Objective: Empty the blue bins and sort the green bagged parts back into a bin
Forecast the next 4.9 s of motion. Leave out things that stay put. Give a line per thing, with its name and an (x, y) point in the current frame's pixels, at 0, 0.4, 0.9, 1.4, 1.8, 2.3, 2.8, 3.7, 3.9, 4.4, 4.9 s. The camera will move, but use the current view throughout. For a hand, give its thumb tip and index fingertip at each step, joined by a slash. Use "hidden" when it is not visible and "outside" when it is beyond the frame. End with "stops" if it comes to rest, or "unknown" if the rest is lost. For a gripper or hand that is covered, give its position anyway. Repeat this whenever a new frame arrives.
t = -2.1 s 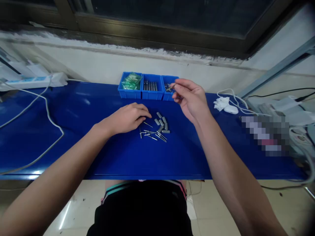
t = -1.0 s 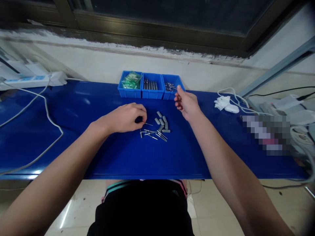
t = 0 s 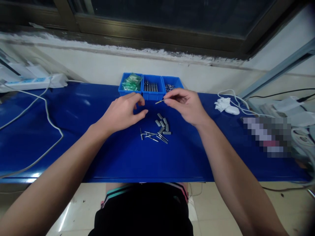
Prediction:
thin metal pin: (141, 134) (141, 134) (141, 134) (140, 134) (141, 130) (142, 125) hidden hidden (146, 108) (147, 109) (163, 96)
thin metal pin: (150, 132) (150, 132) (150, 132) (144, 131) hidden hidden hidden hidden hidden (136, 119) (136, 119)
left hand: (146, 111)/(143, 106) (137, 126)/(143, 125) (138, 138)/(143, 132) (137, 134)/(136, 133) (134, 127)/(135, 127) (136, 126)/(136, 123) (138, 122)/(139, 119) (139, 115)/(139, 115) (146, 115)/(143, 114) (146, 107)/(145, 112) (150, 108)/(145, 114)
right hand: (163, 101)/(163, 99) (180, 85)/(180, 94) (177, 86)/(177, 94) (173, 88)/(172, 95) (146, 121)/(147, 120) (147, 123)/(142, 125) (146, 124)/(143, 126) (147, 112)/(139, 114) (149, 108)/(144, 107) (150, 110)/(148, 113) (152, 111)/(148, 111)

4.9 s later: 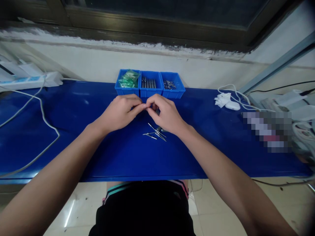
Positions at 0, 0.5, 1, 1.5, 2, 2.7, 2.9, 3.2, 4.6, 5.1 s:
thin metal pin: (160, 93) (176, 79) hidden hidden hidden hidden hidden hidden hidden hidden
thin metal pin: (134, 117) (134, 117) (134, 117) (134, 116) (134, 115) (145, 105) (145, 103) (147, 102) hidden hidden
thin metal pin: (148, 134) (148, 134) (148, 134) (148, 134) (148, 134) (148, 134) (148, 134) (148, 134) (145, 119) (144, 115)
left hand: (148, 105)/(143, 111) (144, 108)/(143, 106) (136, 120)/(140, 114) (136, 117)/(138, 112) (132, 118)/(136, 114) (143, 105)/(144, 104) (145, 103)/(142, 103) (145, 103)/(141, 103) (136, 123)/(137, 122) (138, 117)/(135, 117)
right hand: (150, 108)/(146, 108) (181, 73)/(179, 83) (174, 83)/(175, 91) (173, 81)/(173, 91) (168, 86)/(169, 93) (145, 108)/(142, 105) (145, 104)/(144, 105) (147, 99)/(149, 108) (152, 105)/(154, 107) (144, 108)/(153, 119)

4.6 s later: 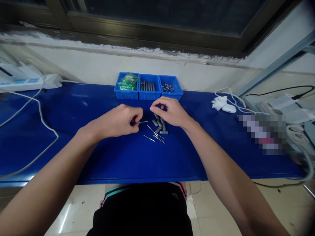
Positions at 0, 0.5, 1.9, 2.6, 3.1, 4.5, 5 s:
thin metal pin: (150, 128) (150, 128) (147, 130) (141, 116) (157, 95) hidden hidden
left hand: (134, 126)/(135, 125) (136, 120)/(133, 121) (141, 130)/(142, 131) (138, 119)/(138, 120) (146, 110)/(143, 103) (147, 137)/(148, 135) (142, 135)/(140, 136)
right hand: (149, 108)/(152, 110) (142, 112)/(151, 122) (154, 102)/(157, 106) (142, 116)/(145, 118) (160, 96)/(161, 96) (165, 91)/(165, 98) (157, 97)/(159, 104)

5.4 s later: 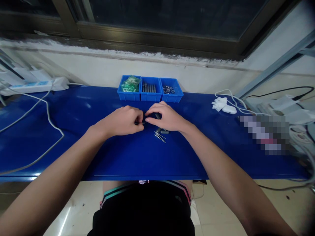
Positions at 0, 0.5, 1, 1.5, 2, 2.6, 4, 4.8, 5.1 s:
thin metal pin: (144, 123) (146, 109) (148, 105) (170, 86) hidden hidden hidden hidden hidden
short gray cylinder: (158, 116) (158, 116) (158, 116) (158, 116) (157, 116) (156, 115) (150, 116) (155, 84) (150, 86)
short gray cylinder: (156, 122) (156, 122) (156, 122) (156, 122) (155, 121) (153, 120) (145, 117) (142, 119) (142, 120)
left hand: (141, 125)/(139, 126) (143, 110)/(142, 111) (151, 107)/(143, 111) (155, 120)/(155, 111) (158, 135)/(164, 131) (149, 124)/(152, 126) (142, 121)/(148, 116) stops
right hand: (146, 120)/(145, 118) (147, 109)/(148, 114) (150, 110)/(144, 103) (172, 83)/(172, 84) (173, 85)/(173, 92) (156, 118)/(151, 116) (150, 120)/(148, 116) (154, 87)/(155, 84) (151, 88)/(151, 87)

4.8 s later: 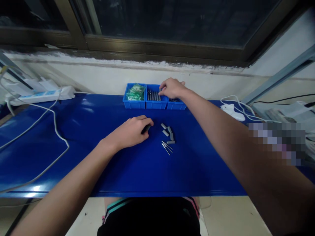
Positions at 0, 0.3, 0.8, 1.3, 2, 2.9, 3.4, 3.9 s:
bunch of thin metal pins: (167, 147) (167, 147) (167, 147) (167, 147) (167, 147) (154, 144) (159, 126) (158, 121)
short gray cylinder: (160, 92) (155, 93) (153, 93) (154, 92) hidden hidden hidden hidden
left hand: (146, 130)/(153, 126) (146, 130)/(154, 127) (147, 130)/(154, 127) (147, 130)/(154, 127) (150, 132)/(155, 128) (145, 130)/(149, 126) (162, 129)/(161, 126) (159, 124)/(156, 123)
right hand: (159, 95)/(160, 91) (156, 95)/(156, 94) (155, 95)/(156, 93) (157, 92)/(155, 93) (171, 153)/(173, 154) (166, 146)/(164, 151) (164, 132)/(163, 133) (163, 121)/(162, 121)

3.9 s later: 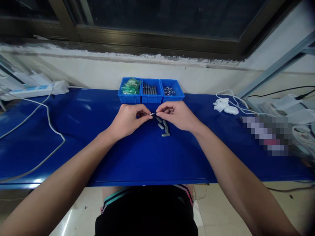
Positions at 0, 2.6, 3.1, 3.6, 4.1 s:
bunch of thin metal pins: (153, 114) (154, 110) (152, 107) (154, 111) (153, 115)
left hand: (153, 116)/(151, 116) (152, 111)/(151, 112) (151, 110)/(149, 110) (153, 112)/(152, 112) (153, 113)/(150, 113)
right hand: (157, 114)/(157, 114) (147, 206)/(142, 208) (155, 106)/(151, 107) (154, 103)/(159, 114) (183, 82)/(182, 86)

